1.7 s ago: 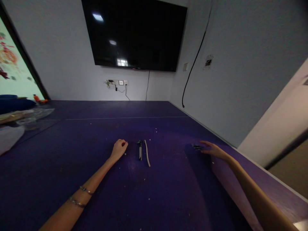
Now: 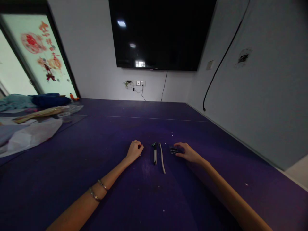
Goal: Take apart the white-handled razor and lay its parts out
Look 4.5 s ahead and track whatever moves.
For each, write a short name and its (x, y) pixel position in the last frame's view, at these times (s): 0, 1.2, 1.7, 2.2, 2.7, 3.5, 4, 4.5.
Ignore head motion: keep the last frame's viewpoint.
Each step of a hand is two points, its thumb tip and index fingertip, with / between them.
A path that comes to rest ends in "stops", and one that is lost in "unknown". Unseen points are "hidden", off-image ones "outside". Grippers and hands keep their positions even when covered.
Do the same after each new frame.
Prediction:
pack of spare razor blades: (174, 150) (169, 153) stops
left hand: (142, 145)/(142, 149) (142, 146)/(142, 149) (142, 145)/(142, 149) (137, 144)/(137, 142) unknown
right hand: (177, 154)/(174, 146) (171, 158)/(168, 147) (171, 156)/(168, 146) (188, 148)/(185, 145) stops

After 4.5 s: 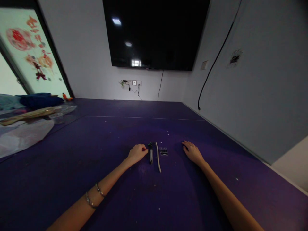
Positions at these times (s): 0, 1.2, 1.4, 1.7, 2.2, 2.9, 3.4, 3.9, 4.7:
silver and black razor handle: (151, 154) (145, 148) (141, 147) (139, 148) (140, 148) (140, 147) (140, 147) (141, 145) (143, 145)
dark razor cartridge: (150, 144) (145, 137) (145, 138) (143, 139) (144, 141) (143, 141) (144, 141) (143, 135) (145, 137)
left hand: (147, 149)/(146, 152) (146, 141)/(147, 145) (143, 141)/(146, 143) (142, 141)/(144, 143) (142, 140)/(144, 145) (142, 140)/(143, 145) (143, 139)/(143, 145) (143, 135)/(144, 142) (145, 140)/(147, 147)
right hand: (184, 147)/(181, 144) (184, 147)/(182, 144) (184, 147)/(182, 144) (184, 147)/(182, 144) (184, 147)/(182, 143) (184, 147)/(182, 143) (184, 147)/(182, 143) (184, 147)/(182, 144) (170, 140)/(167, 139)

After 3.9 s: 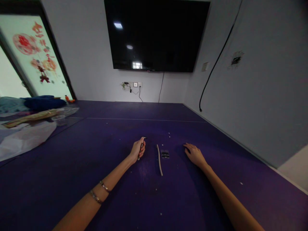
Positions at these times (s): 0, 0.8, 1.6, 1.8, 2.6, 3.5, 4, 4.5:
silver and black razor handle: (141, 148) (144, 148) (149, 150) (149, 150) (148, 149) (148, 148) (146, 146) (140, 142)
dark razor cartridge: (144, 137) (146, 139) (151, 142) (151, 142) (150, 141) (150, 141) (151, 139) hidden
left hand: (144, 137)/(145, 145) (146, 142)/(147, 150) (150, 145)/(151, 153) (150, 144)/(151, 153) (149, 144)/(150, 152) (149, 146)/(150, 153) (147, 144)/(149, 150) (140, 137)/(144, 143)
right hand: (186, 150)/(183, 146) (171, 142)/(168, 141) (155, 142)/(153, 141) (155, 141)/(152, 141) (153, 141)/(151, 140) (154, 141)/(151, 141) (154, 140)/(151, 140) (149, 141)/(148, 144)

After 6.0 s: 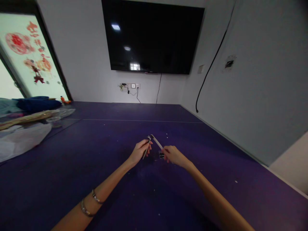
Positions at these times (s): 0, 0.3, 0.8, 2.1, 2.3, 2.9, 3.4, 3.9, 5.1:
white toothbrush: (161, 147) (172, 138) (168, 144) (166, 146) (168, 143) (170, 147) stops
left hand: (150, 144)/(152, 144) (153, 148)/(152, 146) (155, 152)/(153, 150) (156, 152)/(154, 152) stops
right hand: (163, 150)/(162, 156) (174, 141)/(169, 142) (171, 147)/(166, 146) (170, 148)/(166, 146) (171, 146)/(167, 144) (172, 149)/(168, 147) stops

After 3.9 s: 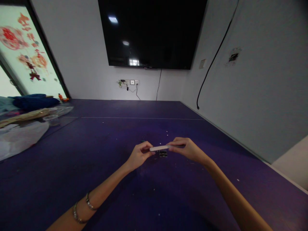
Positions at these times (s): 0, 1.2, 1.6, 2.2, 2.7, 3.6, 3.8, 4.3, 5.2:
silver and black razor handle: (150, 151) (151, 150) (150, 149) (151, 152) (150, 150) (151, 152) (147, 152) (145, 147) (148, 148)
white toothbrush: (167, 147) (169, 146) (170, 146) (169, 149) (169, 147) (169, 141) (170, 134) (165, 159) (161, 168)
left hand: (156, 153)/(154, 152) (155, 153)/(152, 152) (155, 153)/(153, 151) (156, 154)/(154, 152) (155, 154)/(153, 151) (155, 154)/(152, 151) (152, 149)/(149, 148) (146, 145)/(150, 148) (149, 147)/(151, 152)
right hand: (170, 148)/(166, 145) (172, 148)/(168, 145) (172, 148)/(168, 146) (171, 150)/(167, 148) (171, 148)/(167, 146) (172, 144)/(168, 141) (171, 139)/(169, 136) (164, 153)/(166, 164) (161, 157)/(162, 172)

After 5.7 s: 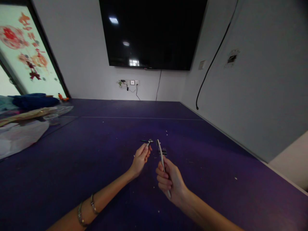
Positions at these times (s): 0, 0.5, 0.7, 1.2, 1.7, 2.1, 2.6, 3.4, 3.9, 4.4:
silver and black razor handle: (148, 147) (151, 147) (150, 147) (150, 147) (151, 148) (151, 146) (148, 141) (152, 148) (153, 151) (154, 157)
white toothbrush: (163, 164) (163, 163) (162, 166) (161, 164) (162, 161) (162, 162) (166, 154) (165, 145) stops
left hand: (150, 146)/(151, 151) (152, 147)/(154, 152) (151, 146)/(153, 151) (151, 147)/(154, 151) (153, 148)/(154, 152) (152, 147)/(154, 152) (153, 141)/(152, 142) (154, 145)/(157, 147) (155, 147)/(157, 150) (156, 149)/(159, 154)
right hand: (162, 156)/(163, 170) (162, 155)/(163, 169) (162, 156)/(162, 170) (161, 157)/(161, 169) (161, 156)/(161, 167) (161, 157)/(161, 169) (166, 148)/(163, 153) (165, 142)/(168, 152) stops

